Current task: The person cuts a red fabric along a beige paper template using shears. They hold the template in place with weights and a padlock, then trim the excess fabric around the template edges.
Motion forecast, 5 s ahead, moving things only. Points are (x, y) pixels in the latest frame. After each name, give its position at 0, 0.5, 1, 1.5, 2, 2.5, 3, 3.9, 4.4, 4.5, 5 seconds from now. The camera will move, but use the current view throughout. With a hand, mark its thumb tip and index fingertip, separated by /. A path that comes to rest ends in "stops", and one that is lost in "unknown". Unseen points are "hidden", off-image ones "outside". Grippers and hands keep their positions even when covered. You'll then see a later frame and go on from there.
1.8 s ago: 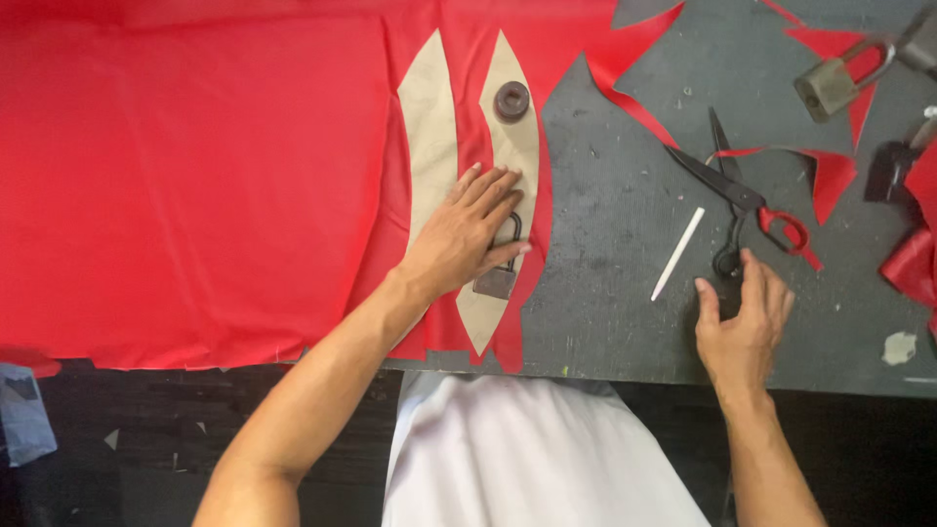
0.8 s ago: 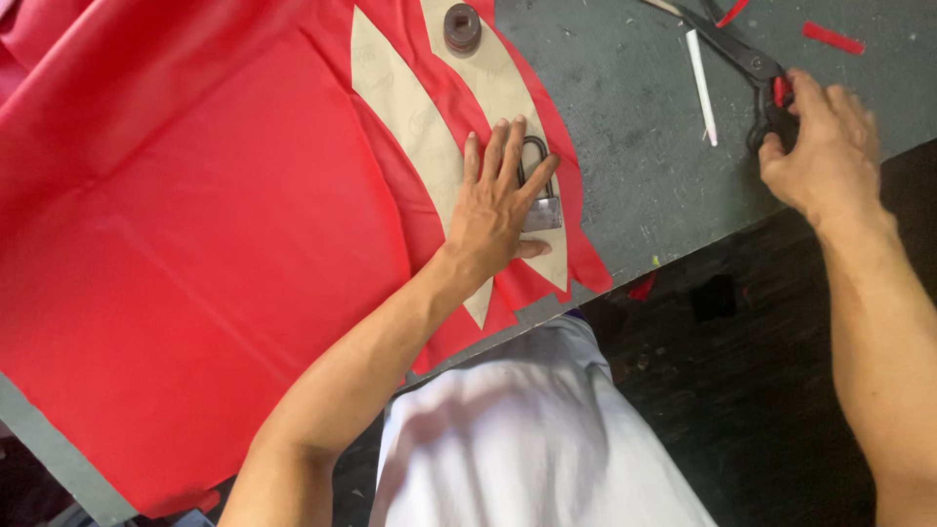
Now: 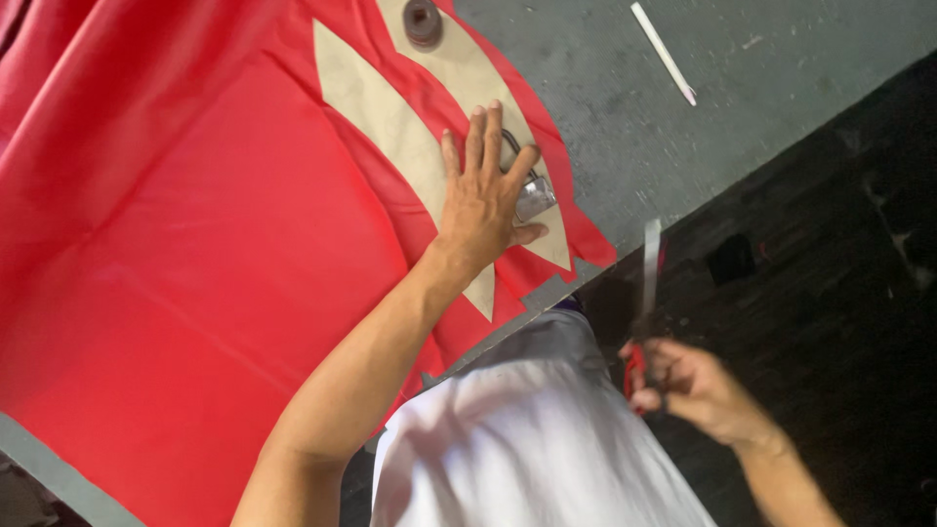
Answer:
black shears with red handle: (646, 322) (578, 351) (573, 337) (574, 340) (577, 335) (583, 326) (588, 311) (582, 267) (581, 250) stops
left hand: (538, 237)/(533, 149) (533, 252)/(530, 159) (532, 253)/(530, 159) (531, 251)/(528, 159) (533, 252)/(531, 164) (537, 251)/(524, 170) (538, 248)/(526, 151) (540, 249)/(512, 121) stops
right hand: (638, 401)/(622, 356) (565, 430)/(565, 389) (551, 405)/(561, 373) (551, 402)/(564, 378) (553, 394)/(566, 373) (563, 386)/(575, 366) (569, 368)/(579, 348) (566, 327)/(576, 305) (565, 310)/(575, 287) stops

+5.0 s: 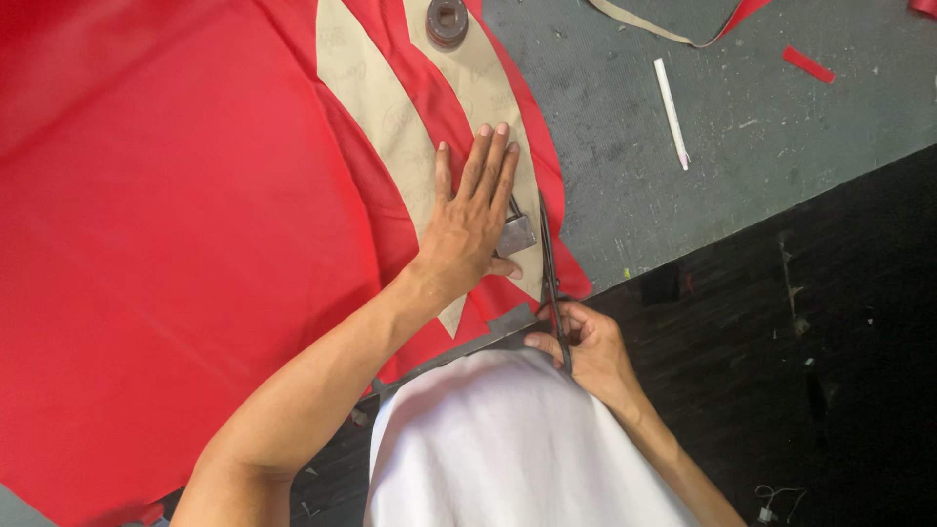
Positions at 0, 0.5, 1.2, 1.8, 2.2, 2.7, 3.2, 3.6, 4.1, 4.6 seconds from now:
black shears with red handle: (552, 284) (554, 283) (557, 258) (553, 231) (555, 222) (553, 219) (543, 211) (539, 205) (536, 194) (538, 194)
left hand: (509, 281)/(509, 145) (510, 282)/(509, 145) (507, 282)/(513, 145) (506, 284)/(512, 141) (506, 283)/(512, 139) (506, 288)/(510, 136) (486, 167)/(505, 130) (463, 173)/(494, 133) (459, 167)/(486, 121) (473, 159)/(488, 118)
right hand: (527, 343)/(539, 322) (529, 342)/(540, 323) (534, 317)/(548, 299) (530, 291)/(543, 272) (535, 287)/(546, 269) (534, 284)/(544, 268) (526, 271)/(536, 261) (518, 262)/(529, 250) stops

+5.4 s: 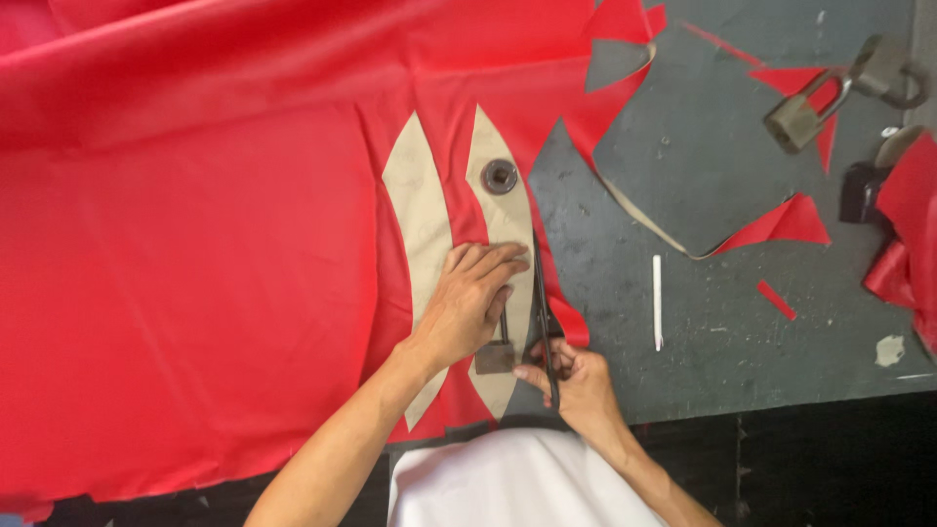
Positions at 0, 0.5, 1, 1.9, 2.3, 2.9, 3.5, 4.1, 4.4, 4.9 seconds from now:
black shears with red handle: (545, 319) (544, 316) (548, 320) (553, 307) (557, 299) (559, 300) (563, 282) (562, 259) (562, 249) (558, 224)
left hand: (502, 293)/(525, 267) (505, 273)/(524, 248) (509, 248)/(524, 172) (516, 251)/(512, 161) (518, 255)/(510, 187) (514, 258)/(512, 174) (514, 258)/(511, 174) (514, 254)/(504, 182) stops
right hand: (518, 371)/(531, 361) (518, 369)/(531, 360) (524, 376)/(537, 364) (531, 364)/(544, 350) (534, 357)/(546, 343) (537, 356)/(547, 341) (546, 344)/(559, 327) (548, 321)/(559, 304) (550, 308)/(562, 294) (551, 288)/(561, 271)

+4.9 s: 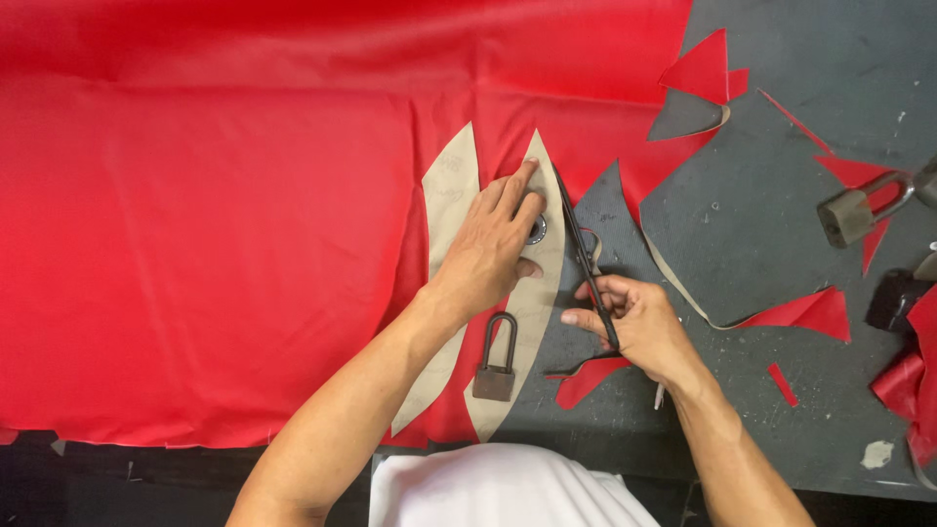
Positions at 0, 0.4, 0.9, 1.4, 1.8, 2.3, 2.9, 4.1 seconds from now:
black shears with red handle: (584, 258) (583, 244) (580, 224) (571, 212) (607, 295) (792, 291) (685, 367) (499, 356)
round metal weight: (536, 230) (536, 230) (536, 230) (536, 230) (536, 230) (529, 223) (553, 164) (537, 157)
long red fabric scrap with triangular end: (813, 313) (813, 313) (813, 313) (813, 313) (813, 313) (800, 252) (779, 223) (779, 223)
left hand: (533, 277)/(542, 207) (532, 277)/(543, 206) (533, 275)/(542, 206) (528, 277)/(542, 206) (524, 278)/(537, 211) (506, 250)/(541, 199) (566, 197)/(561, 145) (491, 402)/(490, 333)
right hand: (564, 319)/(576, 304) (562, 302)/(574, 282) (566, 287)/(581, 268) (558, 278)/(571, 261) (599, 367)/(612, 347) (734, 343)/(744, 327) (643, 416)/(652, 401) (491, 405)/(527, 352)

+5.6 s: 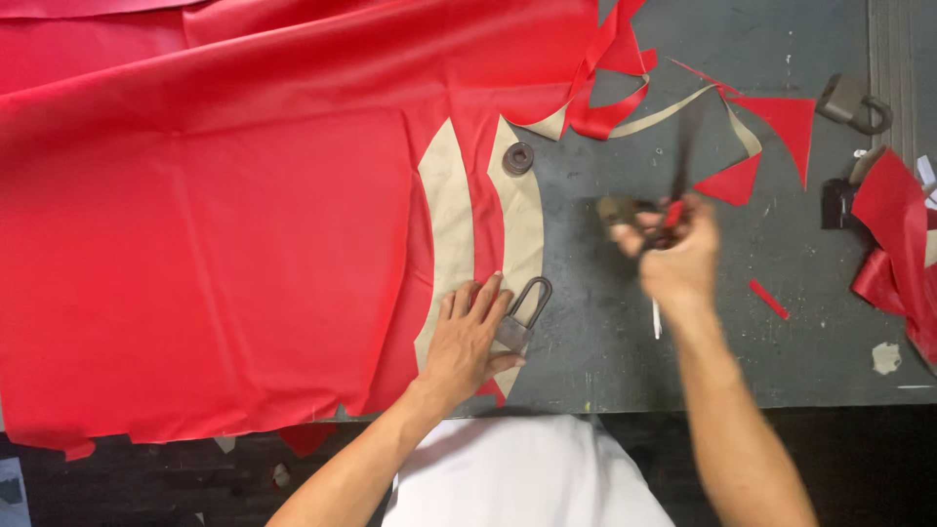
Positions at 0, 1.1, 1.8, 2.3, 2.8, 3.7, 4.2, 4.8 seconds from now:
black shears with red handle: (676, 198) (564, 489) (545, 494) (544, 497) (531, 487) (519, 468) (511, 459) (527, 475)
dark long-shackle padlock: (520, 322) (511, 354) (511, 354) (511, 354) (511, 354) (511, 354) (511, 354) (525, 356)
large brass padlock: (622, 220) (533, 280) stops
left hand: (517, 365)/(505, 295) (446, 402)/(477, 378) (454, 416)/(494, 399) (454, 414)/(496, 400) (455, 412)/(489, 389) (464, 416)/(484, 371) (466, 419)/(486, 370) (501, 384)/(511, 343)
right hand: (621, 232)/(670, 203) outside/(570, 520) outside outside outside outside/(519, 515) outside/(512, 509) outside/(521, 518)

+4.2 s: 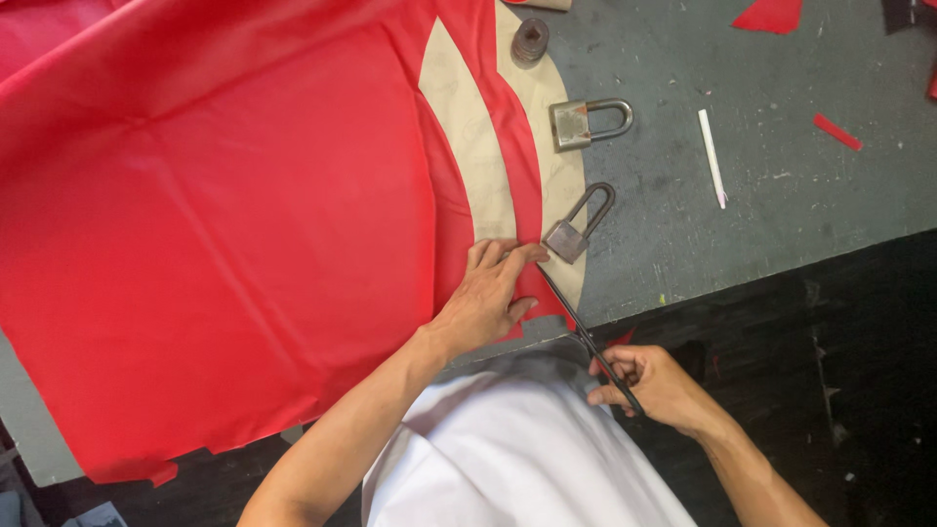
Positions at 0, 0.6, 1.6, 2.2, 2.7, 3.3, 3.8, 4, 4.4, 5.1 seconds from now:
black shears with red handle: (586, 337) (604, 349) (604, 356) (580, 366) (548, 344) (544, 340) (547, 322) (550, 313) (555, 294) (558, 260)
dark long-shackle padlock: (575, 230) (588, 222) (616, 250) (609, 251) stops
left hand: (533, 307)/(544, 252) (562, 263)/(566, 216) (555, 311)/(580, 251) (525, 285)/(539, 266) (514, 305)/(532, 289) (511, 305)/(530, 290) (508, 305)/(526, 291) (507, 304)/(523, 293) (507, 301)/(523, 287) (511, 295)/(521, 285)
right hand: (589, 402)/(595, 382) (595, 407)/(606, 388) (587, 410)/(597, 394) (573, 432)/(579, 413) (519, 400)/(523, 386) (511, 391)/(517, 382) (518, 375)/(523, 364) (522, 365)/(527, 353) (531, 349)/(536, 337) (541, 313)/(544, 311)

